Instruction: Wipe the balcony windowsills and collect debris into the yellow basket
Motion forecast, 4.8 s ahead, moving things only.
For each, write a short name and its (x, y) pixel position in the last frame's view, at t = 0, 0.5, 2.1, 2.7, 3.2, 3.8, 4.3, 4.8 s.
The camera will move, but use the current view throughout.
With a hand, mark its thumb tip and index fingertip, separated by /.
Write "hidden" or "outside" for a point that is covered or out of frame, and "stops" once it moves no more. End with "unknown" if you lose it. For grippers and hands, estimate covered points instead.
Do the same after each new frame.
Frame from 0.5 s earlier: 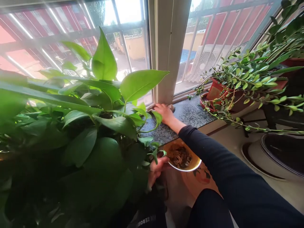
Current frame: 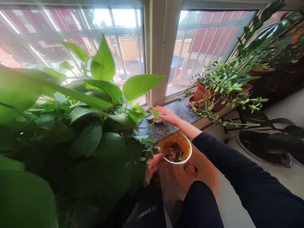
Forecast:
yellow basket with plant debris: (176, 151) (178, 150) (179, 146) (182, 144) (180, 144) stops
light grey cleaning cloth: (155, 118) (160, 116) (166, 111) (181, 110) (208, 143) (155, 113) (172, 78) (165, 105)

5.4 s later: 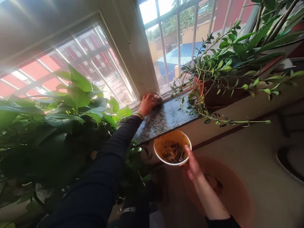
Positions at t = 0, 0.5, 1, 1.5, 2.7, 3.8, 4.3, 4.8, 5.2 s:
light grey cleaning cloth: (156, 100) (142, 98) (145, 108) (140, 102) hidden (150, 102) (152, 103) (146, 117) (166, 103)
left hand: (155, 103)/(160, 101) (141, 99)/(145, 98) (147, 113)/(151, 113) (141, 104)/(141, 99) unknown

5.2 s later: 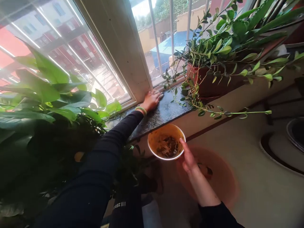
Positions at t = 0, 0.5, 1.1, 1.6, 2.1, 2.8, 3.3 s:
yellow basket with plant debris: (167, 142) (179, 137) (182, 134) (182, 135) (182, 134) (181, 136) (186, 131)
light grey cleaning cloth: (159, 96) (156, 103) (153, 112) (167, 110) (181, 109) (152, 110) (181, 107)
right hand: (180, 139)/(175, 138) (193, 136)/(187, 135) (197, 134)/(189, 134) (197, 134)/(191, 133) (197, 134)/(190, 133) (196, 137)/(188, 137) (203, 132)/(194, 132)

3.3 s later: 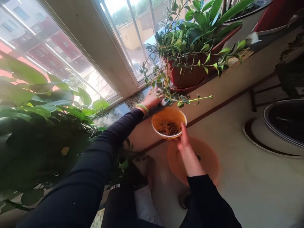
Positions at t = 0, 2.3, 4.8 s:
yellow basket with plant debris: (169, 123) (181, 120) (157, 134)
light grey cleaning cloth: (164, 100) (119, 123) (126, 128)
left hand: (164, 96)/(163, 96) (118, 120)/(117, 116) (124, 127)/(123, 123)
right hand: (182, 122)/(176, 123) (190, 119)/(186, 117) (166, 134)/(162, 132)

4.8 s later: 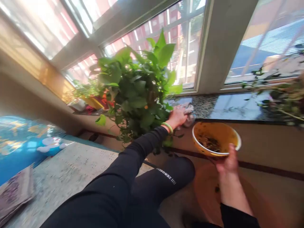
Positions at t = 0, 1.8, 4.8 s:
yellow basket with plant debris: (216, 139) (254, 144) (243, 140)
light grey cleaning cloth: (188, 115) (258, 122) hidden
left hand: (188, 114)/(187, 110) (258, 116)/(259, 118) unknown
right hand: (231, 146)/(224, 142) (282, 151)/(269, 149) (272, 148)/(257, 147)

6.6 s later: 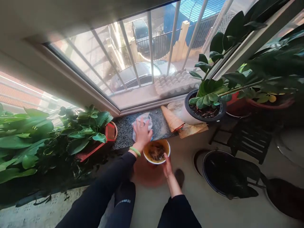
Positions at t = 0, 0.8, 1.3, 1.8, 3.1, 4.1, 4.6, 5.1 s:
yellow basket with plant debris: (157, 151) (160, 152) (161, 152) (161, 153) (166, 151) (167, 150) stops
light grey cleaning cloth: (143, 125) (142, 131) (142, 131) (142, 131) (142, 131) (142, 131) (142, 120) (158, 115)
paper cone bouquet of colorful flowers: (173, 120) (160, 128) outside (54, 124) (58, 121) stops
left hand: (152, 130)/(151, 120) (164, 134)/(152, 118) (25, 125)/(19, 121) (56, 127)/(39, 125) (162, 160)/(156, 154) (167, 158)/(157, 154) (165, 158)/(156, 153) (164, 157)/(155, 152)

